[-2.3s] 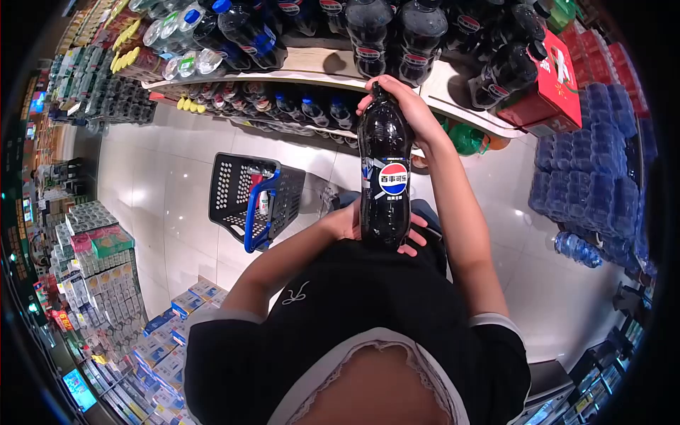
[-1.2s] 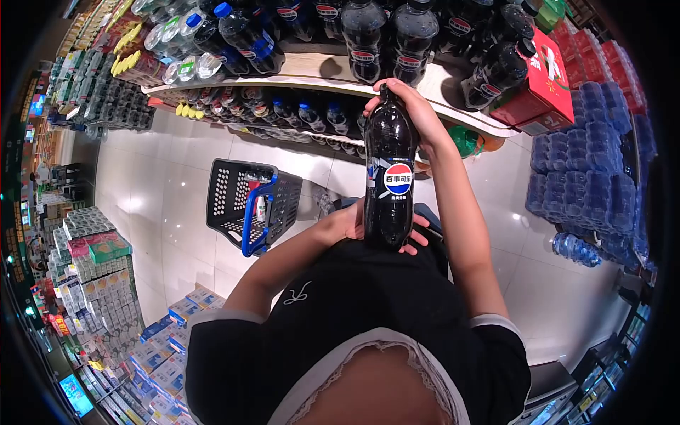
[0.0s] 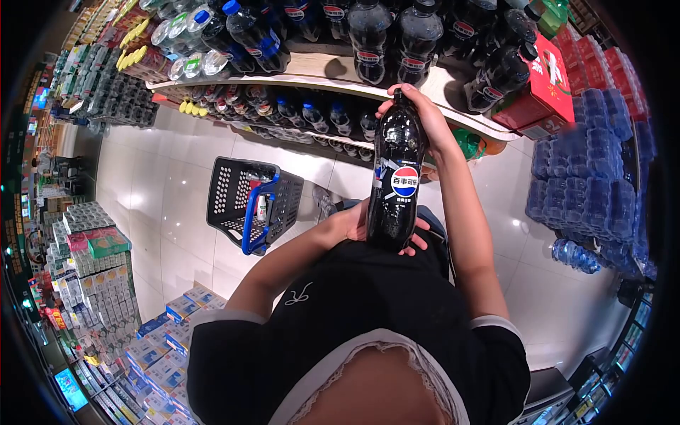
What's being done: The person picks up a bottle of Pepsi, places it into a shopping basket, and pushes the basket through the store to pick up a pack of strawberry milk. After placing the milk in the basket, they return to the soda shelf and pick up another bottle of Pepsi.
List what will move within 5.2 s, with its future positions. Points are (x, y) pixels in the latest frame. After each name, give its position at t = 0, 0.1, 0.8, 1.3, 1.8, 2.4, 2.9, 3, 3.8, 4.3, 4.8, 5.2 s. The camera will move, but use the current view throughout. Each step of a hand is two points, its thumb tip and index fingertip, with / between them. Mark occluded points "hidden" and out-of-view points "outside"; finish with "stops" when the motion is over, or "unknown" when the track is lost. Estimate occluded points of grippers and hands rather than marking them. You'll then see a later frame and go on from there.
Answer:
large black-capped Pepsi bottle: (396, 174) (396, 175) (403, 173) (399, 171) (399, 172) (390, 168) (390, 162) (391, 161) (387, 148) (387, 149) (346, 150) (258, 184)
left hand: (402, 195)/(426, 228) (403, 196)/(427, 227) (405, 195)/(428, 231) (401, 194)/(425, 229) (400, 193)/(424, 230) (390, 184)/(417, 217) (390, 179)/(416, 213) (390, 178)/(417, 211) (394, 166)/(419, 199) (373, 165)/(397, 197) (263, 163)/(295, 156) (207, 200)/(211, 197)
right hand: (405, 86)/(391, 93) (405, 84)/(389, 91) (418, 90)/(403, 96) (407, 87)/(394, 96) (407, 88)/(394, 97) (386, 80)/(374, 90) (391, 74)/(379, 83) (394, 76)/(381, 85) (393, 60)/(380, 68) (382, 62)/(372, 70) (355, 81)/(349, 93) (245, 144)/(254, 146)

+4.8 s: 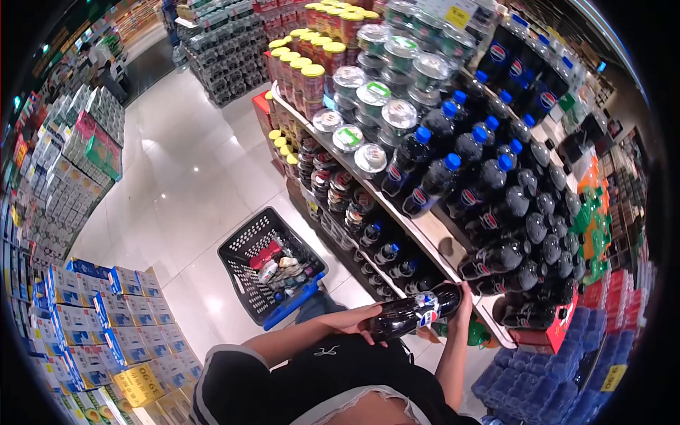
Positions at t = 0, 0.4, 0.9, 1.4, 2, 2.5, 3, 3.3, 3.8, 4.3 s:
large black-capped Pepsi bottle: (415, 312) (318, 282) (297, 278) (296, 258) (302, 262) (302, 262) (302, 262) hidden hidden hidden
black shopping basket with blue handle: (272, 267) (272, 267) (272, 267) (259, 259) (266, 263) (267, 256) (276, 261) (288, 271) (311, 293) (332, 312)
left hand: (381, 306)/(396, 308) (278, 273)/(276, 266) (271, 272)/(276, 281) (301, 314)/(299, 303) (301, 313)/(297, 304) (303, 316)/(297, 308) (306, 302)/(302, 293) (317, 292)/(312, 280) (341, 304)/(335, 286) (491, 273)/(488, 231)
right hand: (465, 281)/(455, 285) (352, 259)/(354, 264) (290, 267)/(298, 258) (289, 257)/(294, 248) (307, 272)/(309, 270) (304, 288)/(310, 286) (407, 307)/(363, 307) outside unknown

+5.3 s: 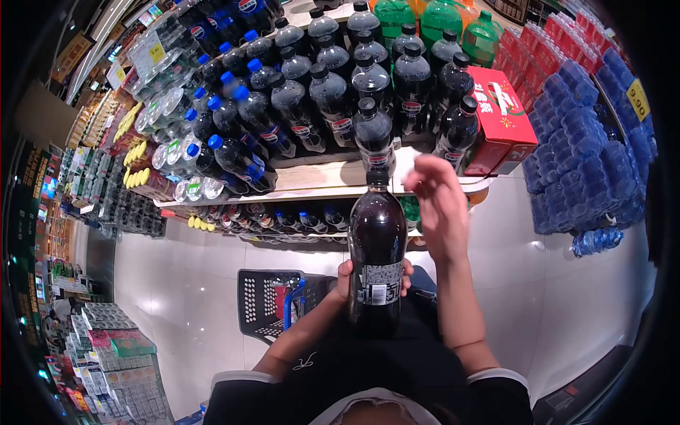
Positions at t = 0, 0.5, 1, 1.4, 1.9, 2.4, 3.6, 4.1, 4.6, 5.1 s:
large black-capped Pepsi bottle: (377, 258) (398, 267) (401, 250) (388, 261) (392, 272) (393, 281) (403, 261) (404, 259) (407, 261) (408, 263)
left hand: (343, 262)/(407, 258) (362, 256)/(421, 271) (400, 270)/(431, 290) (393, 282)/(415, 304) (403, 295)/(419, 313) (410, 307)/(424, 314) (413, 289)/(429, 299) stops
right hand: (439, 190)/(414, 164) (406, 195)/(389, 190) (397, 175)/(384, 168) (383, 186)/(371, 185) (387, 198)/(373, 199) (380, 207)/(369, 225) (398, 183)/(384, 202) (404, 181)/(390, 198) (408, 183)/(393, 201) (407, 186)/(393, 204)

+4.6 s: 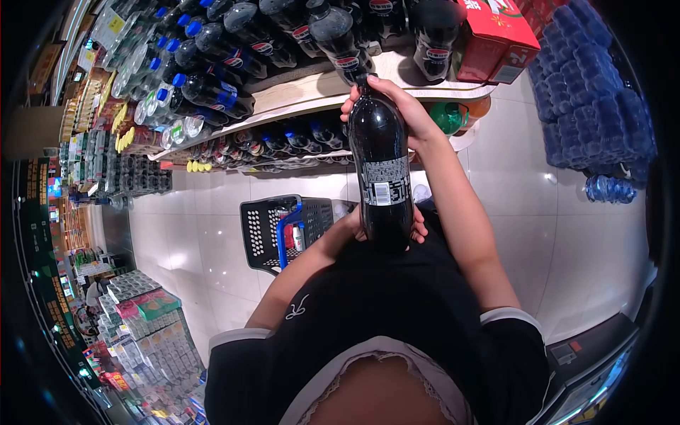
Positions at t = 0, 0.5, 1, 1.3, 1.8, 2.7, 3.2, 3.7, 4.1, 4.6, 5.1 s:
large black-capped Pepsi bottle: (381, 167) (382, 170) (385, 172) (384, 174) (383, 182) (394, 181) (390, 181) (398, 163) (388, 162) (365, 174) (360, 174)
left hand: (399, 205)/(418, 219) (396, 208)/(419, 221) (396, 201)/(421, 225) (396, 202)/(421, 227) (400, 220)/(418, 232) (229, 366)/(242, 348) outside (385, 189)/(401, 178) (394, 186)/(425, 201) (398, 222)/(411, 225) (394, 224)/(407, 223)
right hand: (371, 76)/(356, 98) (371, 80)/(356, 101) (377, 82)/(361, 101) (375, 83)/(360, 105) (375, 84)/(353, 110) (391, 82)/(370, 109) (385, 82)/(363, 108) (397, 57)/(374, 89) (378, 59)/(353, 91) (341, 83)/(323, 113) (332, 82)/(317, 112)

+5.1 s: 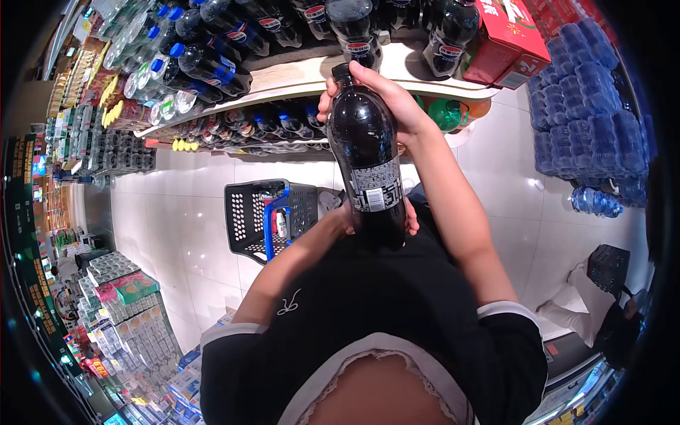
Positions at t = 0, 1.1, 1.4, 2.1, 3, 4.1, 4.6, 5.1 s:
large black-capped Pepsi bottle: (368, 161) (383, 158) (384, 157) (384, 157) (406, 158) (390, 167) stops
left hand: (394, 215)/(407, 215) (402, 197)/(416, 214) (399, 190)/(416, 216) (399, 189)/(417, 216) (344, 142)/(349, 140) outside outside outside/(384, 412)
right hand: (352, 63)/(332, 92) (385, 59)/(362, 84) (388, 60)/(365, 83) (389, 60)/(367, 84) (425, 52)/(398, 77) (400, 65)/(376, 87) stops

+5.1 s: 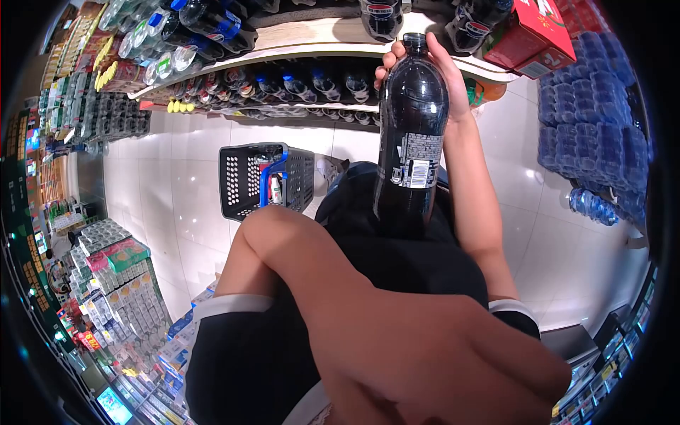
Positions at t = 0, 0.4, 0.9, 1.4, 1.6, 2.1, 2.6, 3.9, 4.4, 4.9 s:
large black-capped Pepsi bottle: (411, 138) (407, 139) (412, 130) (402, 133) (404, 131) (406, 130) (407, 126) (409, 122) (413, 125) (413, 129)
left hand: outside/(420, 421) outside/(356, 420) (395, 135)/(437, 159) (408, 157)/(426, 182) (408, 155)/(427, 180) (397, 145)/(430, 183) (408, 149)/(428, 179) (403, 138)/(429, 177) (405, 141)/(430, 179) (406, 146)/(430, 181)
right hand: (430, 35)/(404, 53) (424, 37)/(397, 56) (441, 20)/(407, 43) (414, 34)/(388, 52) (418, 32)/(392, 50) (427, 32)/(399, 50) (425, 32)/(402, 48) (434, 31)/(405, 44) (440, 36)/(417, 48) (442, 39)/(417, 51)

